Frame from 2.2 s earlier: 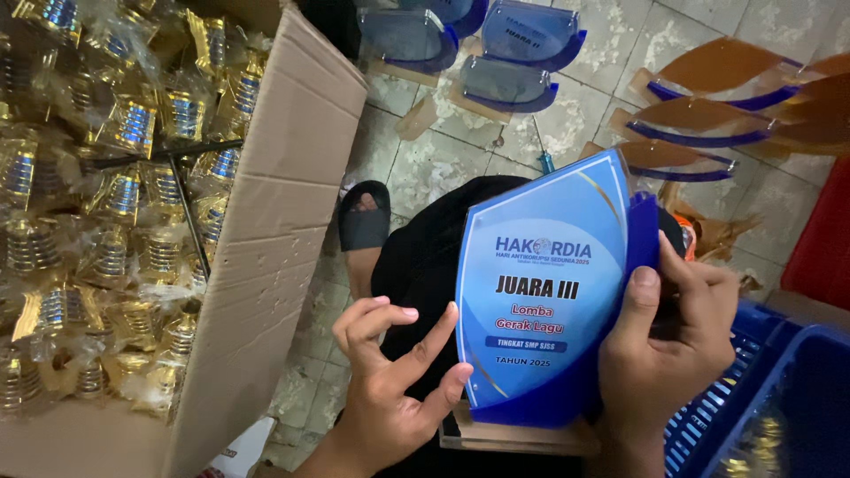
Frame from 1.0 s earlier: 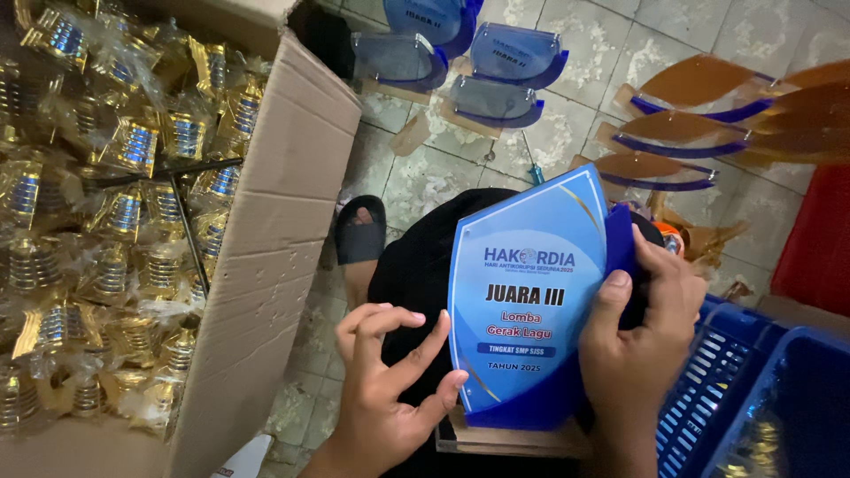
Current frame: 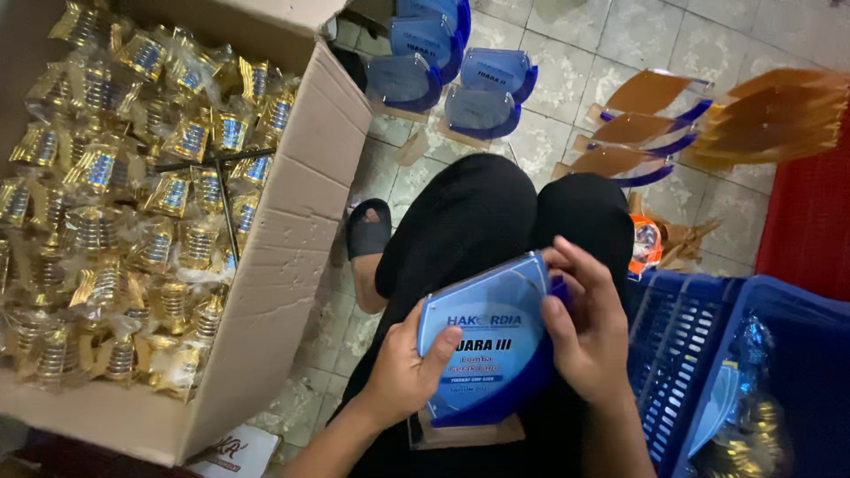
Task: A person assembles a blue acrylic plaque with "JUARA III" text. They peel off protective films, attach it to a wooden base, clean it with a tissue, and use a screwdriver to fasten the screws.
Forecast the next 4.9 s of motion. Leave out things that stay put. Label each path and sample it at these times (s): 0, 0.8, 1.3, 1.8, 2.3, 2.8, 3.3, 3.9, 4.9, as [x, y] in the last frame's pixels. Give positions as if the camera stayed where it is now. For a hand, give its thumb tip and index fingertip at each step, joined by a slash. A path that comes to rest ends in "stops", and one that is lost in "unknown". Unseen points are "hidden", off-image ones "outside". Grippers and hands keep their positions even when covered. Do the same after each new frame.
blue acrylic JUARA III plaque with base: [485, 348] [474, 376] [483, 379] [483, 362] [481, 361] [478, 383] [498, 387] [497, 386] [490, 395]
left hand: [454, 329]/[463, 302] [466, 356]/[459, 348] [463, 371]/[460, 355] [462, 421]/[476, 390] [447, 446]/[468, 406] [446, 312]/[483, 307] [468, 462]/[478, 441] [435, 449]/[450, 431] [425, 459]/[442, 445]
right hand: [548, 299]/[559, 242] [518, 290]/[500, 283] [535, 303]/[528, 297] [537, 284]/[531, 277] [533, 281]/[523, 274] [528, 294]/[518, 280] [551, 311]/[538, 299] [550, 308]/[539, 294] [547, 328]/[538, 312]

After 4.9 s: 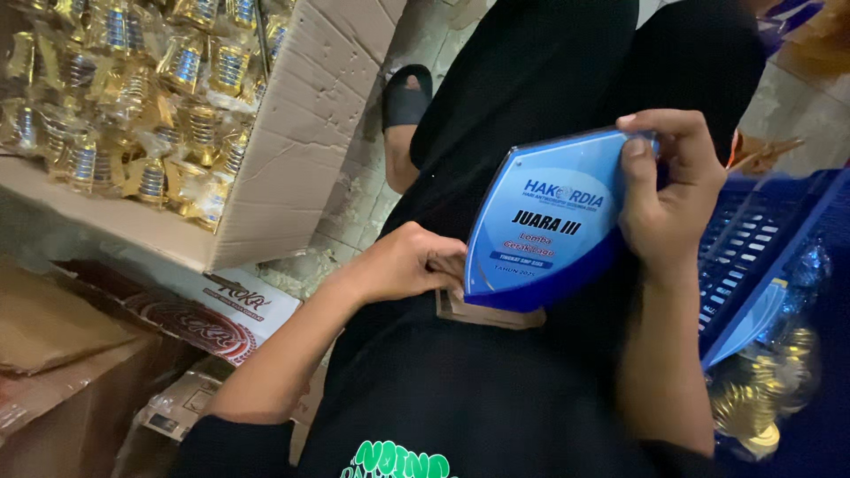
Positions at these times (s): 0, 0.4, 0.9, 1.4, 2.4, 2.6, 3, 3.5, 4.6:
blue acrylic JUARA III plaque with base: [547, 226] [598, 236] [642, 252] [636, 240] [618, 209] [656, 146] [731, 23] outside outside
left hand: [461, 293]/[482, 279] [487, 318]/[485, 281] [505, 293]/[500, 278] [501, 288]/[502, 268] [510, 278]/[513, 268] [530, 240]/[534, 232] [584, 155]/[577, 155] [592, 89]/[591, 86] outside
right hand: [637, 142]/[628, 127] [729, 180]/[736, 170] [818, 233]/[809, 221] [800, 209]/[789, 206] [772, 127]/[792, 96] [815, 50]/outside outside outside outside

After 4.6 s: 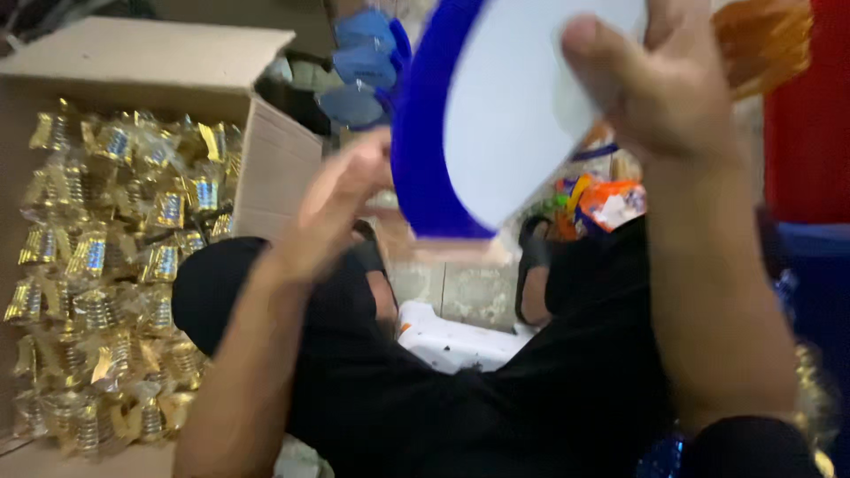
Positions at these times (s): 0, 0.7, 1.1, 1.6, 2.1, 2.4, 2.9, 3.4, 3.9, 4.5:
blue acrylic JUARA III plaque with base: [511, 100] [394, 52] [346, 14] outside outside outside [382, 18] [580, 98] [526, 131] [499, 129]
left hand: [375, 163]/[437, 141] [393, 92]/[374, 128] [357, 56]/[351, 62] [360, 59]/[350, 56] [355, 63]/[355, 92] [359, 74]/[350, 120] [384, 115]/[364, 145] [509, 194]/[508, 173] [427, 172]/[419, 126] [429, 177]/[440, 148]
right hand: [587, 49]/outside [504, 63]/[506, 79] [454, 219]/[457, 199] [459, 243]/[458, 242] [452, 205]/[441, 204] [462, 168]/[446, 167] [538, 78]/[515, 66] [511, 159]/[577, 108] [586, 124]/[568, 71] [546, 131]/[538, 48]

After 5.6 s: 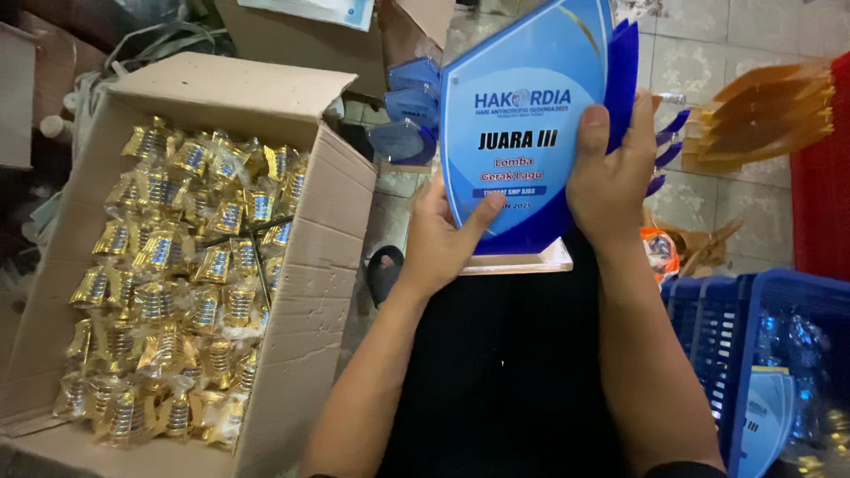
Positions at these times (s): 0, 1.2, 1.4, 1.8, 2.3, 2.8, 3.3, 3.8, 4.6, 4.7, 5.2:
blue acrylic JUARA III plaque with base: [531, 146] [521, 167] [521, 170] [520, 171] [519, 166] [531, 154] [528, 140] [529, 143] [475, 170] [447, 194] [441, 239]
left hand: [498, 198]/[487, 165] [512, 224]/[498, 214] [512, 226]/[502, 218] [510, 230]/[501, 216] [516, 229]/[502, 213] [509, 230]/[504, 198] [514, 214]/[504, 203] [401, 125]/[442, 70] [398, 153]/[443, 156] [403, 150]/[472, 146] [466, 249]/[473, 263]
right hand: [599, 107]/[597, 97] [596, 84]/[611, 6] [597, 85]/[626, 15] [595, 87]/[613, 29] [591, 74]/[609, 22] [598, 84]/[625, 19] [564, 188]/[588, 133] [564, 193]/[604, 133] [496, 254]/[554, 194] [454, 349]/[468, 253] [446, 206]/[445, 210]

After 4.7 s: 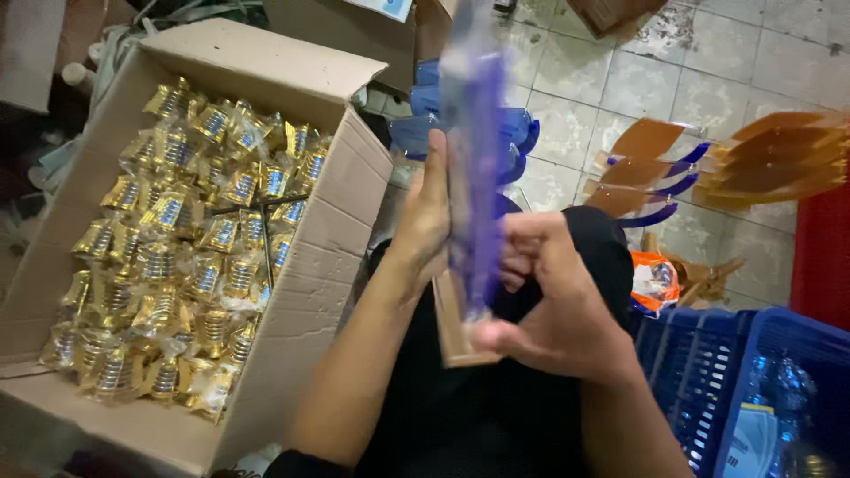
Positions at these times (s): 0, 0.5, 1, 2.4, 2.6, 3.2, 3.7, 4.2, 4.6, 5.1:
blue acrylic JUARA III plaque with base: [474, 186] [461, 230] [500, 208] [495, 183] [490, 181] [483, 180] [558, 192] [681, 229] [648, 222] [571, 188]
left hand: [436, 136]/[499, 144] [484, 244]/[491, 259] [467, 230]/[493, 239] [458, 242]/[402, 210] [454, 235]/[400, 208] [454, 235]/[425, 197] [528, 309]/[489, 271] [607, 404]/[605, 295] [593, 399]/[578, 286] [491, 310]/[485, 264]
right hand: [467, 339]/[491, 246] [473, 198]/[470, 202] [534, 202]/[513, 196] [527, 166]/[524, 122] [533, 147]/[511, 170] [523, 147]/[504, 159] [606, 163]/[596, 123] [690, 180]/[674, 166] [670, 177]/[654, 163] [633, 170]/[658, 113]

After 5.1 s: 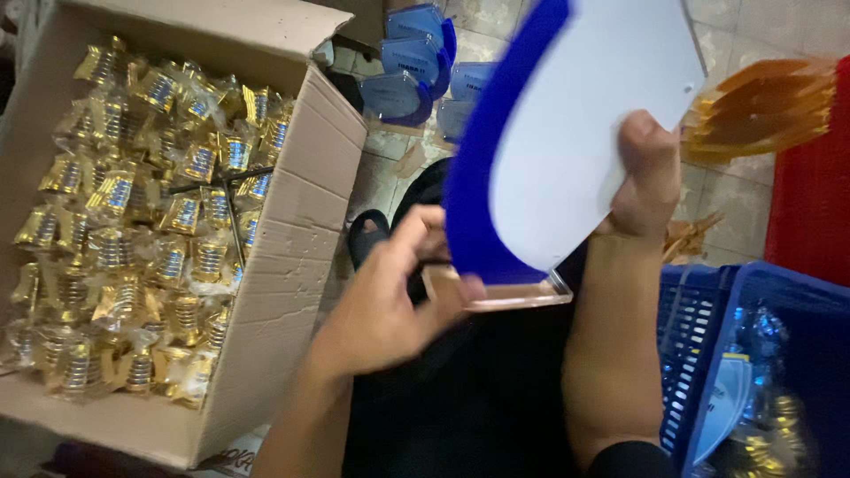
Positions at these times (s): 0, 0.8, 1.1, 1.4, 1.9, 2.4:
blue acrylic JUARA III plaque with base: [564, 146] [517, 124] [529, 148] [532, 173] [537, 185] [537, 178]
left hand: [482, 286]/[473, 235] [477, 133]/[443, 107] [483, 160]/[444, 151] [484, 198]/[452, 190] [492, 211]/[453, 202] [497, 209]/[455, 197]
right hand: [630, 124]/[658, 57] [567, 107]/[562, 144] [573, 127]/[577, 148] [715, 124]/[701, 23] [583, 106]/[629, 65] [585, 99]/[620, 56]

